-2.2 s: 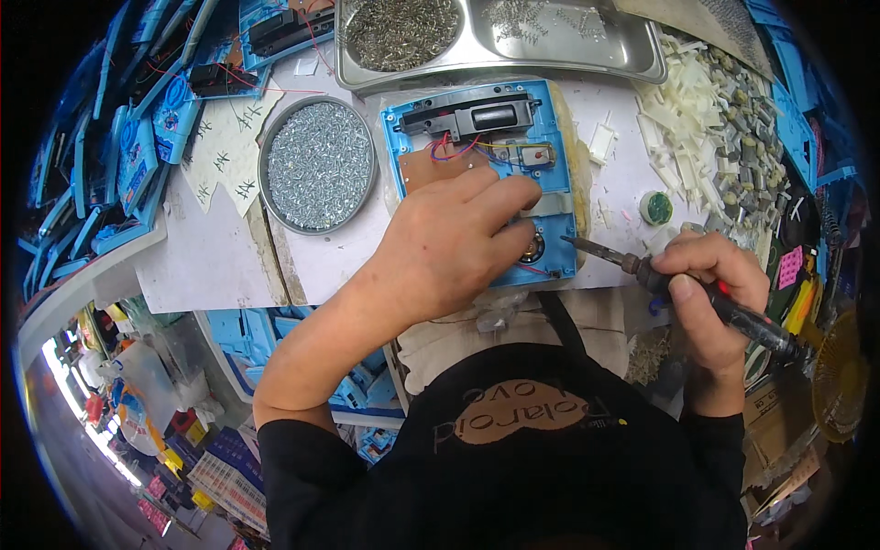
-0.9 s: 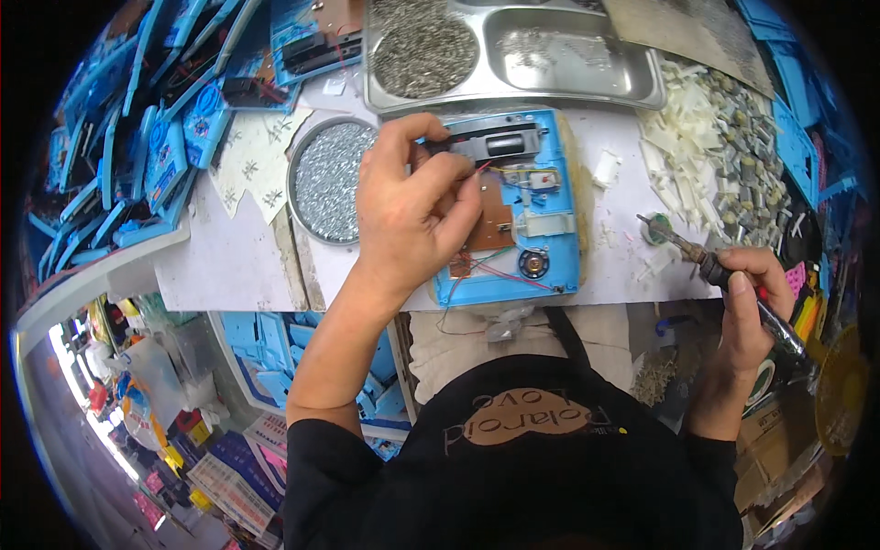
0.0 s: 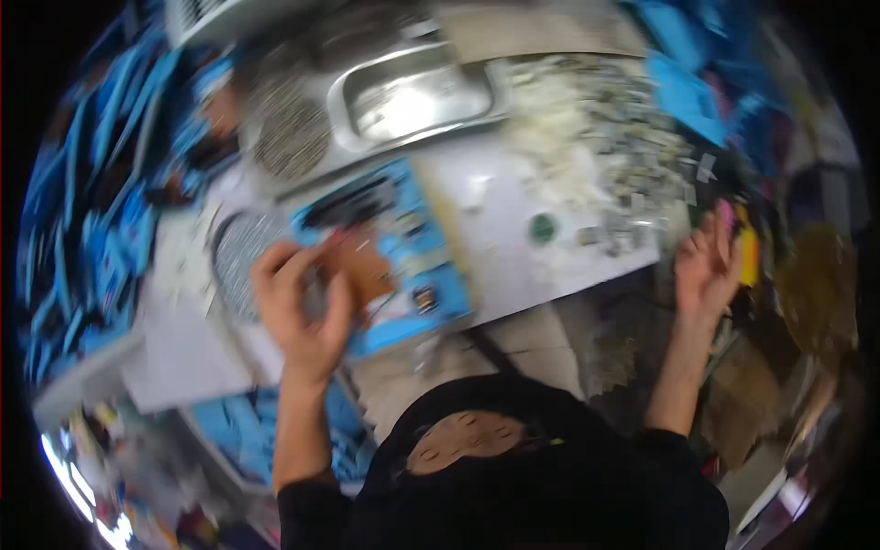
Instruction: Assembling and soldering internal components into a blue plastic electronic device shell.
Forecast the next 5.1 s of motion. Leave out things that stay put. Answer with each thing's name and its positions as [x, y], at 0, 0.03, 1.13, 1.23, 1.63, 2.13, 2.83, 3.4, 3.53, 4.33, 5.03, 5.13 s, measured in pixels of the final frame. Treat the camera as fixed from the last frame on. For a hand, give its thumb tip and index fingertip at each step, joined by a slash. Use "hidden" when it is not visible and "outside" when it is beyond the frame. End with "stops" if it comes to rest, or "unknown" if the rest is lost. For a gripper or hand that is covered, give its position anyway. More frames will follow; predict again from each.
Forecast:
blue plastic back cover: hidden hidden hidden hidden hidden hidden hidden hidden hidden hidden [721, 7] [635, 4]
left hand: [333, 277]/[317, 256] [340, 278]/[323, 256] [390, 254]/[400, 227] [392, 255]/[397, 228] [392, 250]/[397, 221] [387, 237]/[376, 216] [387, 218]/[369, 183] [384, 215]/[369, 180] [385, 213]/[370, 177] [346, 216]/[325, 184] [268, 290]/[220, 270] [271, 278]/[159, 261]
right hand: [735, 230]/[719, 200] [723, 239]/[700, 203] [436, 215]/[449, 204] [432, 228]/[437, 213] [429, 245]/[453, 223] [438, 308]/[446, 297] [413, 213]/[431, 207] [683, 96]/[680, 77] [689, 73]/[686, 62] [687, 54]/[685, 50] [724, 8]/[723, 0] [698, 20]/outside

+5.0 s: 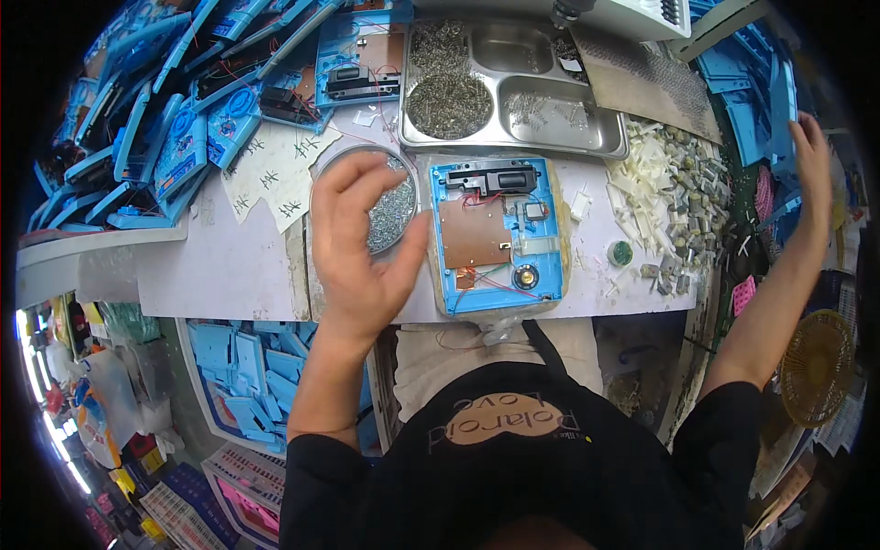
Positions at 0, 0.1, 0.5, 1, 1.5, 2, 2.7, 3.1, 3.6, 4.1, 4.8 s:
blue plastic back cover: [787, 117] [730, 108] [509, 137] [506, 227] [494, 233] stops
left hand: [417, 212]/[396, 171] [475, 191]/[458, 112] [449, 187]/[449, 163] [488, 279]/[434, 201] [464, 289]/[428, 232] [386, 238]/[370, 214] [352, 215]/[346, 220] [427, 211]/[416, 212] [441, 192]/[422, 189] [552, 236]/[542, 256] [517, 221]/[520, 212]
right hand: [789, 119]/[790, 111] [767, 132]/[758, 105] [604, 200]/[622, 127] [558, 269]/[567, 221] [538, 277]/[534, 223] [550, 281]/[538, 224] [379, 184]/[381, 180] [400, 150]/[405, 142] [548, 185]/[551, 175] [558, 249]/[565, 229] [538, 156]/[546, 150]

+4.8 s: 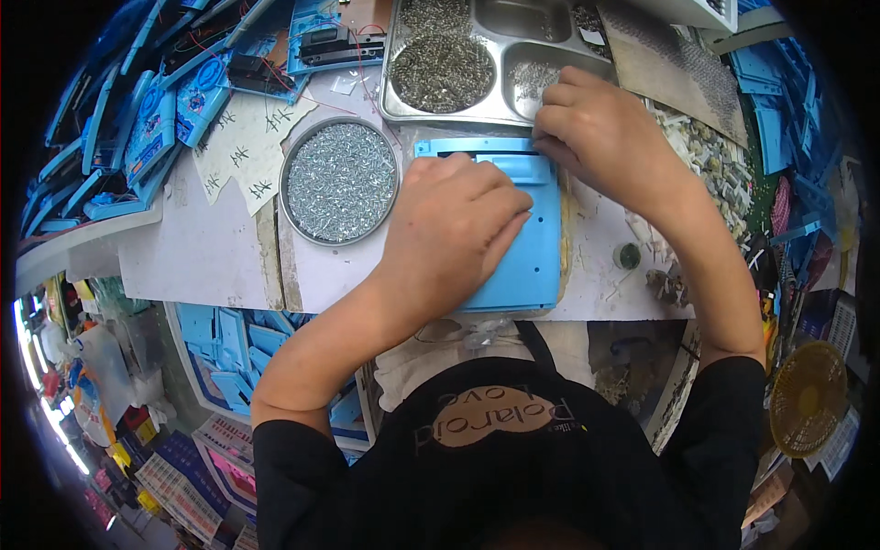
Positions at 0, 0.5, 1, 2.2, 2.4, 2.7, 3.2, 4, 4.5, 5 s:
gray electric screwdriver: hidden hidden hidden hidden hidden hidden hidden outside [731, 301] [683, 234]
left hand: [516, 217]/[520, 208] [527, 231]/[533, 222] [520, 239]/[536, 220] [328, 188]/[320, 186] [330, 187]/[320, 187] [329, 190]/[320, 188] [324, 183]/[315, 190] [444, 239]/[437, 234] [494, 247]/[500, 236] [370, 195]/[362, 183]
right hand: [547, 139]/[557, 134] [576, 202]/[583, 192] [545, 273]/[558, 259] [552, 140]/[546, 133] [551, 142]/[546, 135] [558, 136]/[557, 131] [558, 120]/[563, 113] unknown

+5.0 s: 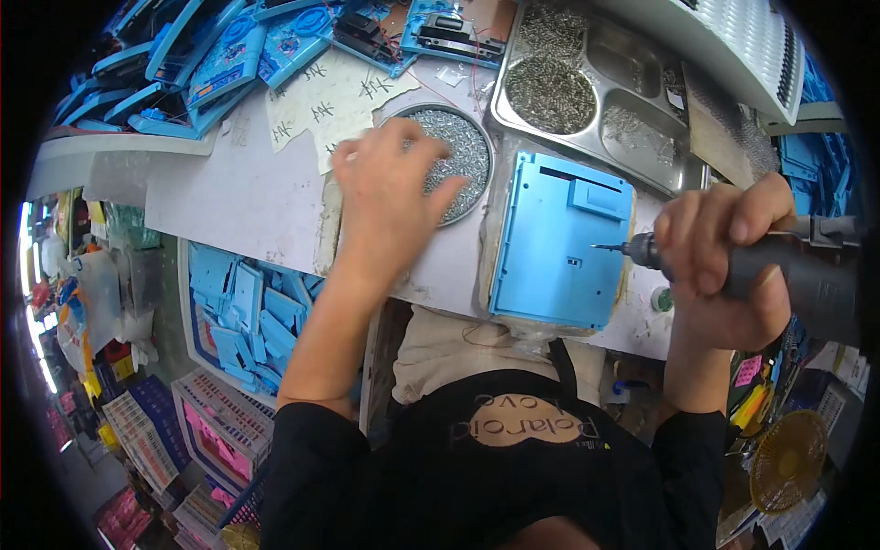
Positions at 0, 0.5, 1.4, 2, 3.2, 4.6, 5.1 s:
gray electric screwdriver: [770, 272] [770, 375] [739, 393] [749, 347] [772, 159] [646, 82] [646, 100]
left hand: [457, 186]/[455, 172] [408, 147]/[395, 150] [558, 283]/[560, 274] [559, 291]/[570, 274] [560, 287]/[565, 272] [535, 271]/[524, 273] [535, 268]/[523, 271]
right hand: [774, 296]/[741, 227] [749, 395]/[741, 329] [668, 406]/[688, 378] [666, 319]/[687, 301] [749, 189]/[730, 147] [525, 105]/[556, 106] [526, 163]/[552, 137]

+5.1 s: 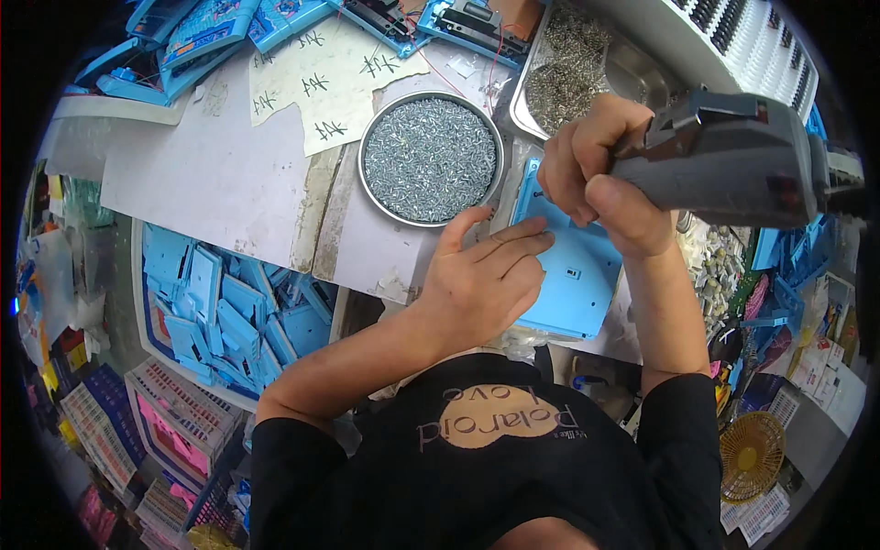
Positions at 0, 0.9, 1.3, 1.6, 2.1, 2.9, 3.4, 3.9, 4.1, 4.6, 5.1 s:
blue plastic back cover: [565, 252] [565, 252] [565, 252] [565, 252] [565, 252] [565, 252] [565, 252] [565, 252] [565, 252] [570, 252] [194, 281]
gray electric screwdriver: [708, 162] [749, 186] [745, 318] [735, 342] [671, 350] [691, 419] [600, 489] [772, 331] [770, 316] [767, 370] [776, 325]
left hand: [531, 276]/[521, 280] [529, 276]/[528, 273] [516, 268]/[523, 259] [512, 283]/[513, 269] [433, 164]/[423, 164] [495, 308]/[501, 298] [490, 308]/[525, 287] [560, 285]/[590, 261] [553, 284]/[584, 260] [574, 235]/[585, 195] [196, 307]/[186, 316]
right hand: [591, 195]/[600, 165] [703, 192]/[666, 136] [742, 378]/[716, 296] [715, 384]/[690, 300] [557, 356]/[575, 298] [648, 455]/[639, 368] [504, 405]/[531, 384] [745, 311]/[734, 273] [735, 286]/[724, 260] [723, 350]/[711, 317] [801, 333]/[797, 312]

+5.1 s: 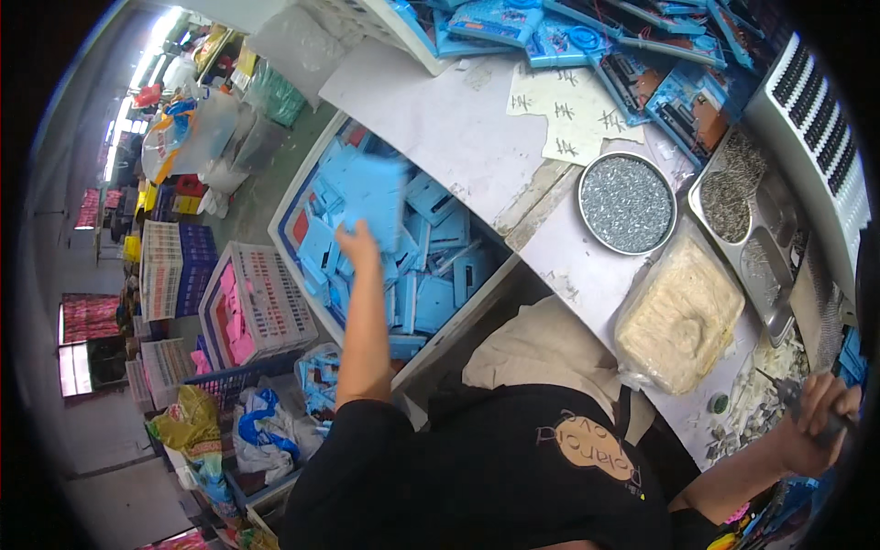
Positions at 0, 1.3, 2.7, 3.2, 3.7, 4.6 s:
gray electric screwdriver: [820, 417] [845, 233] stops
blue device shell with circuit board and loose wires: hidden [611, 190] [678, 307] [678, 313] stops
left hand: [361, 220]/[343, 223] [576, 107]/[590, 82] [639, 390]/[654, 385] [582, 372]/[583, 363] [606, 348]/[615, 337] [598, 348]/[615, 338]
right hand: [835, 431]/[837, 411] [782, 286]/[760, 270] [649, 427]/[693, 367] [622, 362]/[644, 333] [665, 370]/[678, 352] unknown

